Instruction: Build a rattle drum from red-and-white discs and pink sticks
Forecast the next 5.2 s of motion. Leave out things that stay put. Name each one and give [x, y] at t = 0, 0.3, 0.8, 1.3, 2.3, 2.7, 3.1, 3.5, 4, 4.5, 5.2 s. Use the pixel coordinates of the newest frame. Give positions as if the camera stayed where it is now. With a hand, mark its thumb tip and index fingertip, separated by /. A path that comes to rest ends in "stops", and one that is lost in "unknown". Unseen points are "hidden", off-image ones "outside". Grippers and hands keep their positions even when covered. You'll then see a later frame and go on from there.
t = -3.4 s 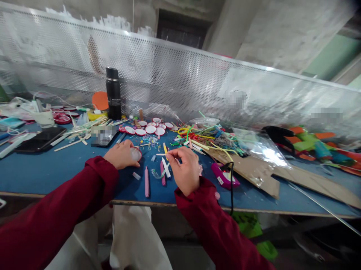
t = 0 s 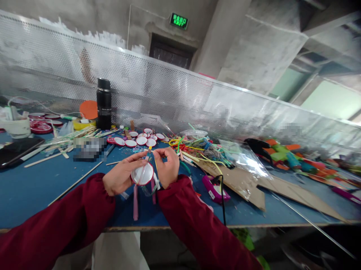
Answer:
red-and-white disc drum: [142, 173] [143, 174] [142, 174] [142, 173] [140, 173] [136, 167] stops
short thin wooden stick: [154, 151] [154, 152] [154, 152] [153, 151] [152, 152] [145, 158] [145, 159] hidden hidden hidden hidden
left hand: [147, 161]/[148, 153] [148, 161]/[148, 153] [147, 160]/[147, 152] [147, 161]/[147, 152] [146, 159]/[145, 151] [142, 154]/[140, 145] [143, 156]/[142, 148] [134, 145]/[140, 147] stops
right hand: [155, 151]/[155, 154] [155, 151]/[155, 154] [155, 151]/[154, 154] [155, 151]/[154, 153] [154, 153]/[158, 159] [143, 162]/[148, 157] [144, 163]/[145, 160] stops

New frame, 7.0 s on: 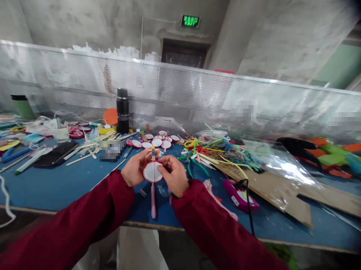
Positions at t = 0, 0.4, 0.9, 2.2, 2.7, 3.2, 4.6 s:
red-and-white disc drum: [153, 172] [154, 171] [154, 170] [161, 167] [160, 166] [163, 179] [156, 156]
left hand: [150, 148]/[156, 150] [149, 148]/[156, 150] [148, 146]/[155, 150] [158, 166]/[148, 141] [158, 166]/[148, 142] [161, 178]/[159, 148] [154, 159]/[150, 142]
right hand: [158, 167]/[160, 162] [159, 167]/[161, 161] [160, 165]/[162, 160] [172, 151]/[170, 151] [182, 149]/[179, 155] [166, 155]/[164, 155] unknown

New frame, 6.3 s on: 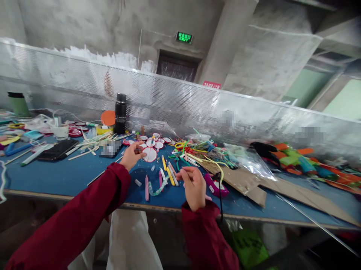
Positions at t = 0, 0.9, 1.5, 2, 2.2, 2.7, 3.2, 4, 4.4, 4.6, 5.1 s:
red-and-white disc drum: [149, 154] [152, 160] [142, 150] [149, 154] [151, 156] [139, 147] [136, 144] [144, 150] [143, 153] [142, 152] [140, 149]
short thin wooden stick: [176, 174] [167, 152] [175, 175] [171, 172] [169, 170] [166, 166] [162, 166] [163, 165] stops
left hand: [147, 154]/[144, 143] [150, 159]/[148, 146] [141, 150]/[135, 142] [148, 155]/[145, 144] [149, 157]/[147, 146] [138, 149]/[135, 146] [137, 146]/[138, 145] [143, 150]/[138, 148] [143, 151]/[139, 147] [141, 151]/[137, 148] [137, 152]/[137, 150]
right hand: [182, 169]/[183, 168] [166, 149]/[165, 151] [175, 179]/[175, 185] [159, 165]/[161, 154] [155, 163]/[153, 162] [165, 164]/[165, 168] [165, 163]/[162, 162] [165, 163]/[164, 162] [165, 163]/[166, 168] [166, 162]/[167, 166] [167, 162]/[168, 164]

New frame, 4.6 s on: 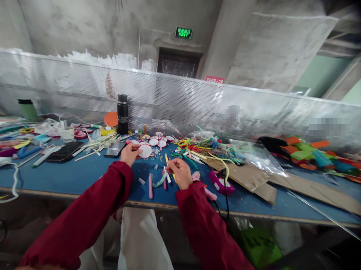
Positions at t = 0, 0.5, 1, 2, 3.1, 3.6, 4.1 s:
short thin wooden stick: [169, 166] [169, 164] [172, 166] [171, 163] [177, 163] [174, 163] [169, 163]

